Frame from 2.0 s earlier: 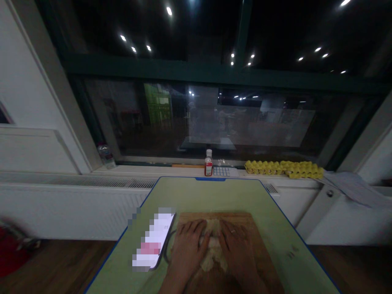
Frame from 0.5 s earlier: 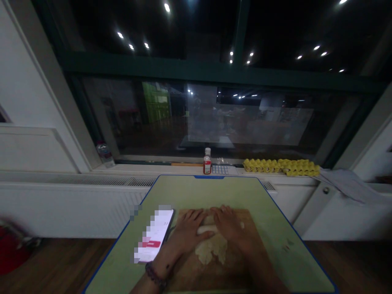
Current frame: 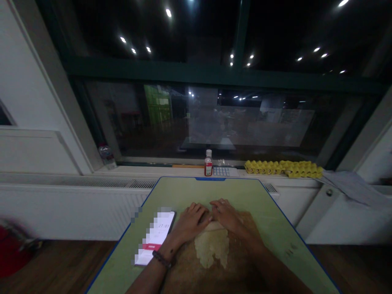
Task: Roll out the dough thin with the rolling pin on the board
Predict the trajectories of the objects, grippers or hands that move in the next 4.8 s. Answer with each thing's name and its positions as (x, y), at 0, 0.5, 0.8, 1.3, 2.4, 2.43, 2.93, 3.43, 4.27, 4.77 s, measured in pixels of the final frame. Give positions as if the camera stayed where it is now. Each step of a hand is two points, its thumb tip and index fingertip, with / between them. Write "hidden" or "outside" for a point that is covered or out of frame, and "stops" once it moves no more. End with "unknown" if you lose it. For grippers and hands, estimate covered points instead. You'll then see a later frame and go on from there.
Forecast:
wooden rolling pin: (213, 225) (213, 224) (213, 224) (212, 226) (213, 230) (213, 230) (212, 233) (214, 239) (212, 250) (212, 243)
pale dough sheet: (212, 243) (212, 242) (212, 243) (212, 242) (213, 244) (213, 244) (213, 247) (214, 248) (213, 251) (212, 243)
left hand: (211, 218)/(208, 216) (212, 225)/(205, 223) (213, 228)/(207, 223) (212, 231)/(213, 224) (211, 224)/(215, 220) (212, 226)/(215, 222) (212, 237)/(213, 231) (211, 245)/(213, 237) (213, 277)/(214, 244) unknown
right hand: (215, 206)/(211, 205) (215, 206)/(211, 206) (215, 208)/(211, 207) (217, 208)/(210, 217) (216, 229)/(212, 229) (216, 230)/(212, 229) (217, 234)/(211, 227) (219, 247)/(213, 232) (221, 272)/(214, 248) unknown

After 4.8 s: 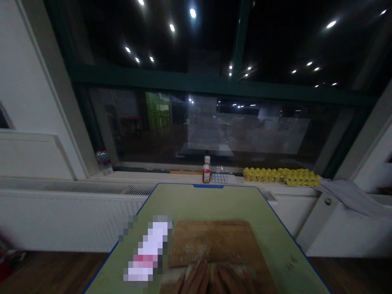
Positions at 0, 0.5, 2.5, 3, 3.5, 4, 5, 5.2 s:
wooden rolling pin: (209, 256) (209, 249) (208, 226) (209, 256) (211, 243) (209, 260) (213, 242) (213, 242)
pale dough sheet: (209, 256) (208, 249) (209, 248) (210, 247) (211, 249) (210, 249) (214, 251) (214, 251)

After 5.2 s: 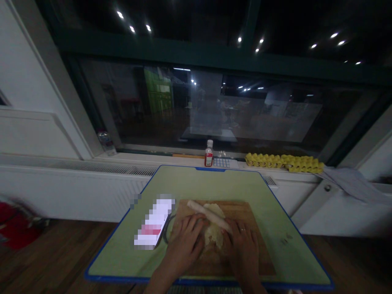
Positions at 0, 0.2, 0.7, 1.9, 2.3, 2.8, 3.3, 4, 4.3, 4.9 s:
left hand: (198, 238)/(209, 225) (199, 237)/(211, 229) (200, 237)/(210, 232) (198, 240)/(210, 232) (198, 240)/(211, 232) (199, 242)/(211, 231) (199, 243)/(212, 231) (196, 243)/(207, 232) stops

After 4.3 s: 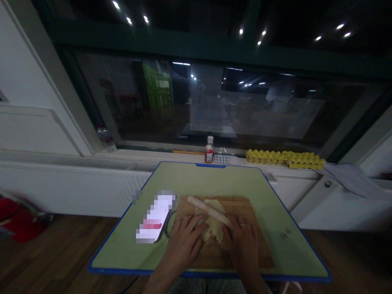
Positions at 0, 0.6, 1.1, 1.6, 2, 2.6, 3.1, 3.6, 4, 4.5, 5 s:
wooden rolling pin: (213, 212) (213, 213) (213, 212) (213, 212) (213, 212) (213, 212) (213, 212) (212, 219) (210, 220) (209, 226) (210, 214)
left hand: (196, 238)/(208, 229) (198, 238)/(209, 229) (199, 237)/(210, 229) (197, 240)/(211, 230) (199, 239)/(211, 230) (196, 238)/(209, 224) (196, 237)/(208, 225) (195, 230)/(199, 214) (200, 219)/(196, 201) (200, 237)/(196, 212) (203, 212)/(197, 199)
right hand: (226, 226)/(226, 217) (226, 226)/(226, 217) (226, 226)/(226, 217) (226, 226)/(226, 217) (226, 226)/(226, 217) (226, 226)/(226, 217) (227, 226)/(226, 217) (223, 227)/(221, 218) (227, 223)/(220, 210) (228, 233)/(224, 213) (225, 214)/(219, 203)

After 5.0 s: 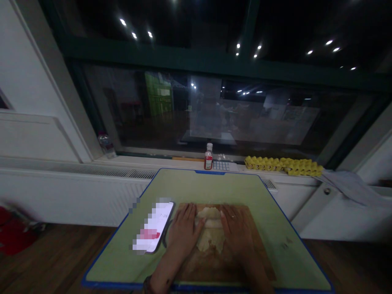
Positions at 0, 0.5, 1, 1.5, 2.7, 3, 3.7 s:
wooden rolling pin: (209, 223) (208, 239) (207, 231) (208, 233) (207, 230) (207, 221) (209, 208)
left hand: (202, 220)/(196, 207) (197, 261)/(195, 232) (199, 237)/(194, 213) (198, 245)/(195, 221) (199, 237)/(196, 214) (202, 222)/(197, 203) (204, 194)/(198, 184)
right hand: (225, 222)/(219, 211) (226, 253)/(225, 233) (222, 234)/(221, 215) (223, 241)/(222, 222) (218, 239)/(217, 221) (221, 213)/(216, 206) (216, 196)/(214, 191)

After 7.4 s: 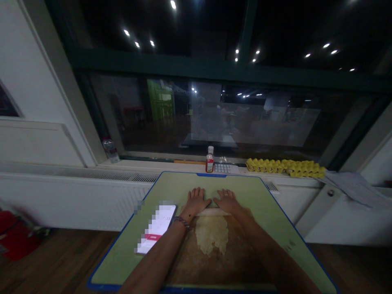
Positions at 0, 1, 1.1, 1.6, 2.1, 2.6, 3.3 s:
wooden rolling pin: (213, 212) (213, 227) (214, 232) (213, 243) (214, 236) stops
left hand: (210, 200)/(203, 190) (210, 217)/(211, 206) (212, 225)/(211, 210) (219, 253)/(214, 225) (213, 232)/(211, 217) (213, 233)/(215, 225) (212, 234)/(214, 225)
right hand: (215, 199)/(217, 192) (218, 217)/(216, 207) (221, 226)/(217, 213) (230, 252)/(223, 231) (227, 230)/(222, 219) (226, 231)/(222, 222) (228, 231)/(223, 224)

